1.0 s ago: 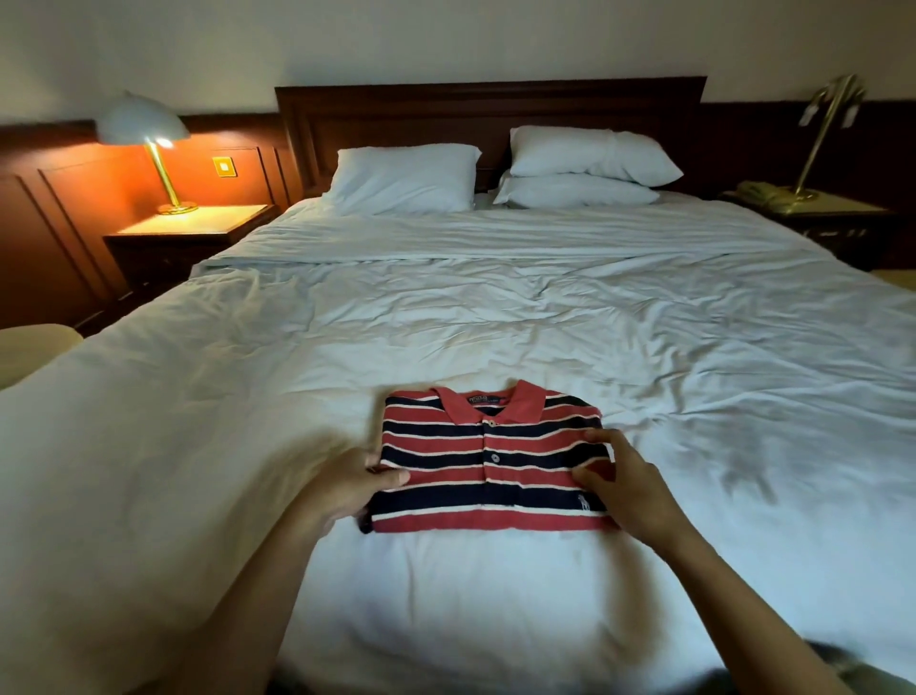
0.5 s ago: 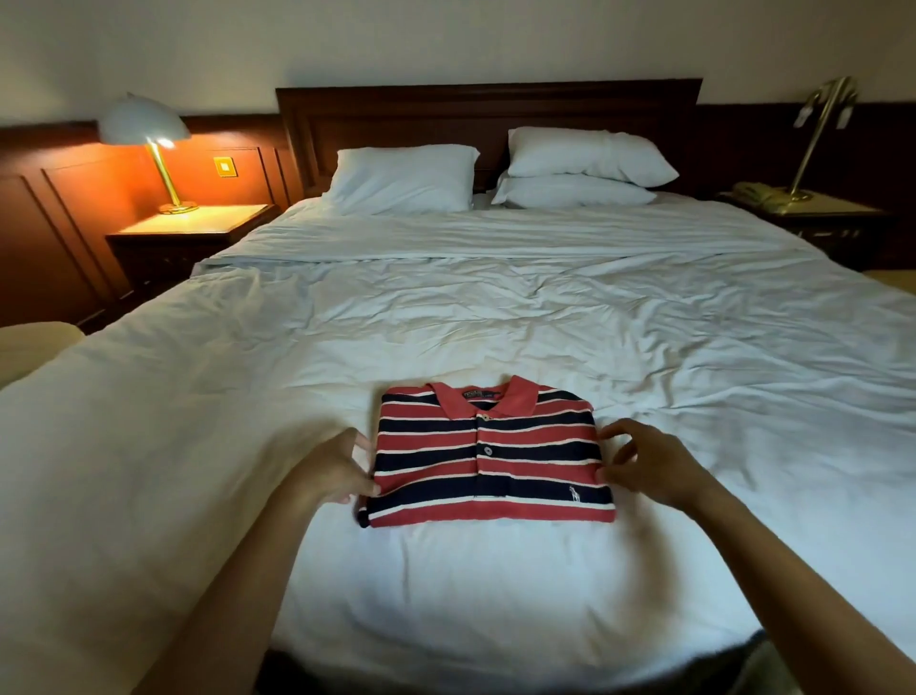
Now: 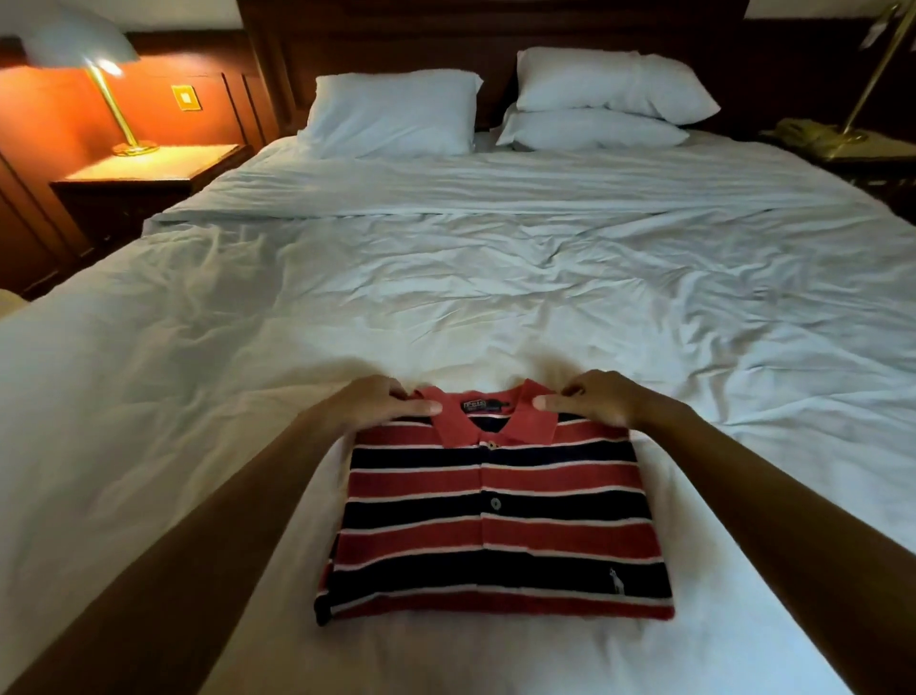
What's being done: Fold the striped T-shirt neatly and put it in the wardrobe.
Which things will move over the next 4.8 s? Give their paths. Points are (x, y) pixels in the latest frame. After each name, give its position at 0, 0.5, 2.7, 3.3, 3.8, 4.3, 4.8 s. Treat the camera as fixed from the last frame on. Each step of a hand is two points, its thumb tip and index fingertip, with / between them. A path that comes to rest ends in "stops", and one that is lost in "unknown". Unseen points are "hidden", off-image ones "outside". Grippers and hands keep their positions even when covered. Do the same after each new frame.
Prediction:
red and navy striped polo shirt: (494, 504) (483, 456) hidden hidden hidden hidden hidden
left hand: (447, 405)/(422, 415) (421, 365)/(402, 366) unknown
right hand: (533, 401)/(555, 412) (514, 357)/(525, 360) unknown

